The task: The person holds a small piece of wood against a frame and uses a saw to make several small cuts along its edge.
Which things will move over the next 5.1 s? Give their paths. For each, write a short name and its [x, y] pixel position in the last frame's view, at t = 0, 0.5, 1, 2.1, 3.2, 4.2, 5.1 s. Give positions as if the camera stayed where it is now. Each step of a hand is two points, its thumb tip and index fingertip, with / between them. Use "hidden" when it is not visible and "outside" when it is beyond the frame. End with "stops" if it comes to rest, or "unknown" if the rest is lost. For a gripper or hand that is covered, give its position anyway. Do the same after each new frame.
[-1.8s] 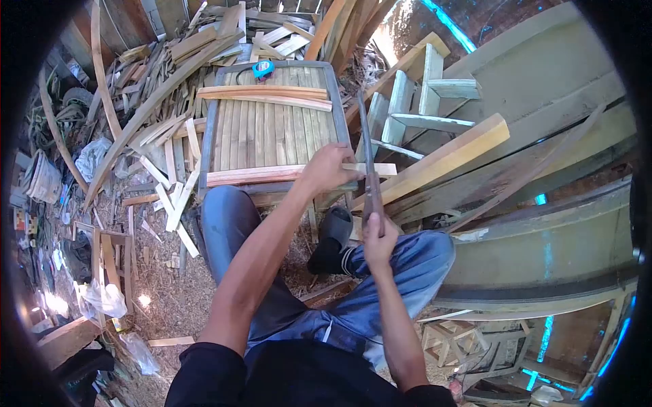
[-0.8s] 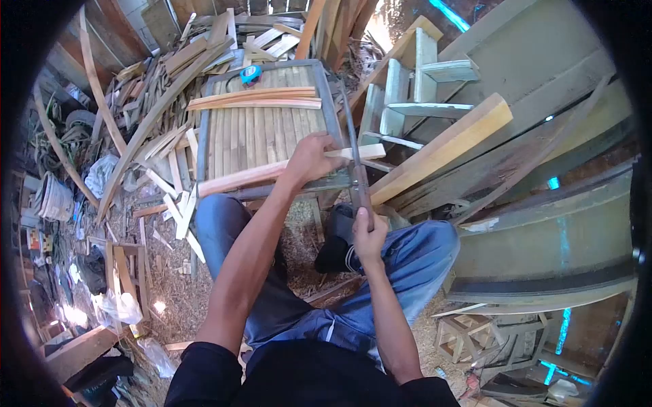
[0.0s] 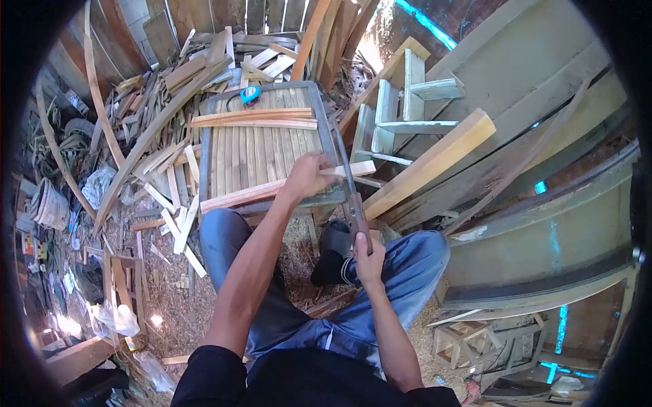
hand saw with brown handle: [351, 191] [359, 204] [357, 205] [360, 241] [362, 215] [350, 185] [349, 188]
right hand: [360, 233]/[357, 249] [368, 244]/[366, 263] [369, 251]/[363, 270] [365, 292]/[361, 311] [373, 256]/[367, 271] [361, 221]/[358, 244] [364, 224]/[361, 246]

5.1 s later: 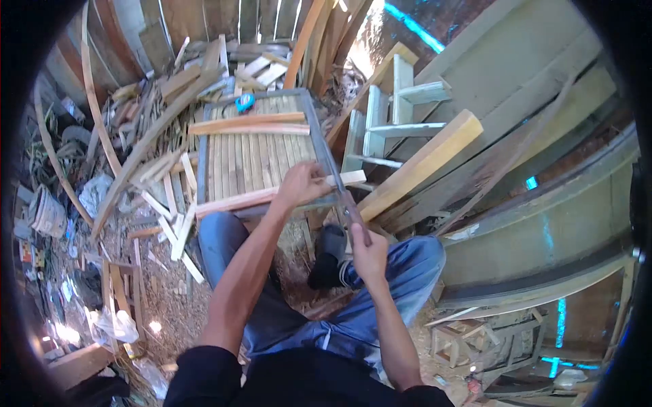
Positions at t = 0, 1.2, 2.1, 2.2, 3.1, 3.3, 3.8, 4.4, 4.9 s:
hand saw with brown handle: [341, 190] [345, 211] [342, 187] [338, 183] [348, 215] [340, 189] [343, 186] [344, 188] [349, 207]
right hand: [357, 223]/[354, 245] [357, 254]/[355, 272] [351, 219]/[349, 239] [347, 215]/[345, 236] [358, 257]/[357, 276] [351, 220]/[351, 240] [357, 220]/[353, 242] [352, 224]/[350, 243] [358, 244]/[357, 263]

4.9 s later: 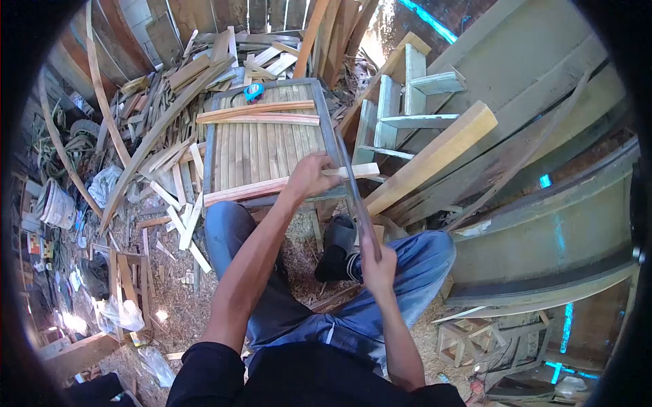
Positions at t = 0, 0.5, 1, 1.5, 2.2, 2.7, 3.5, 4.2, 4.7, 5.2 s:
hand saw with brown handle: [358, 198] [365, 223] [351, 179] [360, 209] [353, 177] [348, 163] [356, 197] [346, 185] [360, 187] [365, 199]
left hand: [339, 180]/[330, 170] [338, 180]/[332, 169] [337, 182]/[331, 172] [338, 180]/[330, 169] [338, 183]/[333, 170] [335, 181]/[333, 168] [339, 187]/[338, 177] [330, 164]/[326, 163] [334, 166]/[328, 165] [336, 176]/[332, 166]
right hand: [365, 238]/[364, 257] [374, 273]/[370, 291] [356, 221]/[351, 241] [369, 254]/[366, 275] [360, 223]/[357, 237] [358, 196]/[362, 220] [357, 241]/[354, 261] [352, 221]/[351, 234] [369, 228]/[368, 240] [376, 237]/[373, 255]

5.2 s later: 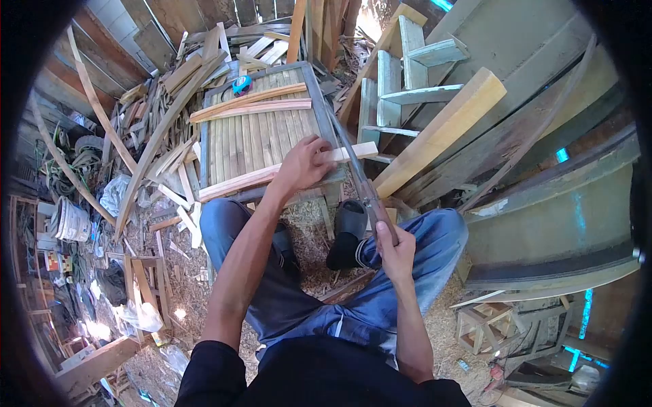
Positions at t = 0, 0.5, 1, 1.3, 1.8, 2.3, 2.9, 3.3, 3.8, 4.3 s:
hand saw with brown handle: [366, 183] [363, 185] [363, 184] [361, 179] [369, 181] [361, 174] [360, 163] [366, 194] [358, 170] [347, 142]
pale wooden strip: [289, 170] [290, 174] [288, 167] [288, 171] [298, 170] [297, 159] [298, 159] [296, 162] stops
left hand: [333, 161]/[327, 151] [334, 173]/[337, 155] [331, 164]/[334, 152] [333, 167]/[334, 156] [341, 165]/[341, 156] [337, 151]/[335, 142] [341, 158]/[335, 142] [342, 158]/[335, 143] [338, 157]/[331, 143] [337, 156]/[329, 145]
right hand: [379, 224]/[379, 244] [378, 229]/[378, 248] [377, 231]/[376, 249] [374, 227]/[372, 246] [379, 228]/[374, 246] [373, 216]/[373, 237] [370, 202]/[368, 224] [376, 241]/[373, 262] [368, 211]/[372, 236] [358, 175]/[364, 202]

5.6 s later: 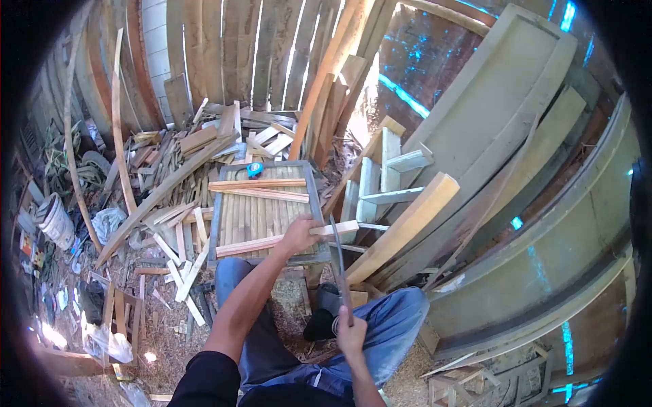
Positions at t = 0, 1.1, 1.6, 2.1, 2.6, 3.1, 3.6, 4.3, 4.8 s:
hand saw with brown handle: [341, 269] [347, 268] [348, 262] [347, 257] [344, 255] [339, 244] [342, 249] [340, 264] [347, 254]
right hand: [343, 307]/[342, 327] [354, 300]/[356, 325] [362, 286]/[364, 315] [361, 271]/[360, 294] [356, 271]/[356, 295] [344, 270]/[339, 285] [348, 269]/[349, 289] [338, 300]/[342, 302] [354, 274]/[357, 281]

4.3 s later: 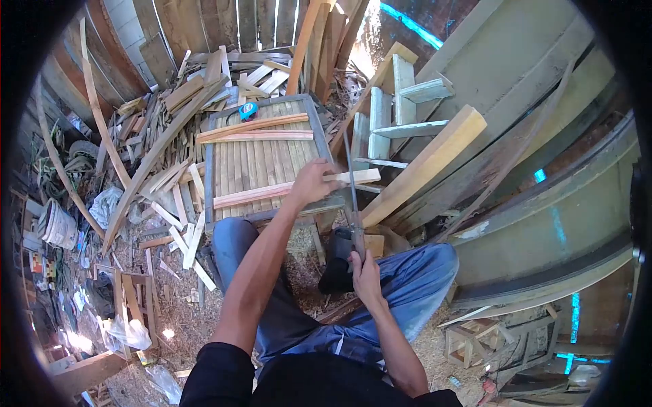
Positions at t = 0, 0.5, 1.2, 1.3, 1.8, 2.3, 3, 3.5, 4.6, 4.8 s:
hand saw with brown handle: [356, 211] [368, 204] [363, 186] [361, 176] [366, 196] [352, 187] [362, 186] [368, 191] [359, 179] [358, 180]
left hand: [342, 186]/[337, 175] [343, 189]/[337, 175] [342, 186]/[337, 176] [339, 183]/[333, 173] [341, 189]/[333, 179] [341, 185]/[336, 174] [340, 194]/[339, 183] [338, 182]/[338, 169] [341, 175]/[336, 172] [343, 171]/[337, 169]
right hand: [355, 253]/[360, 254] [378, 231]/[381, 237] [377, 192]/[378, 211] [379, 178]/[376, 197] [383, 220]/[381, 224] [353, 230]/[352, 220] [388, 212]/[380, 233] [388, 230]/[379, 246] [374, 212]/[364, 230] [373, 213]/[364, 232]

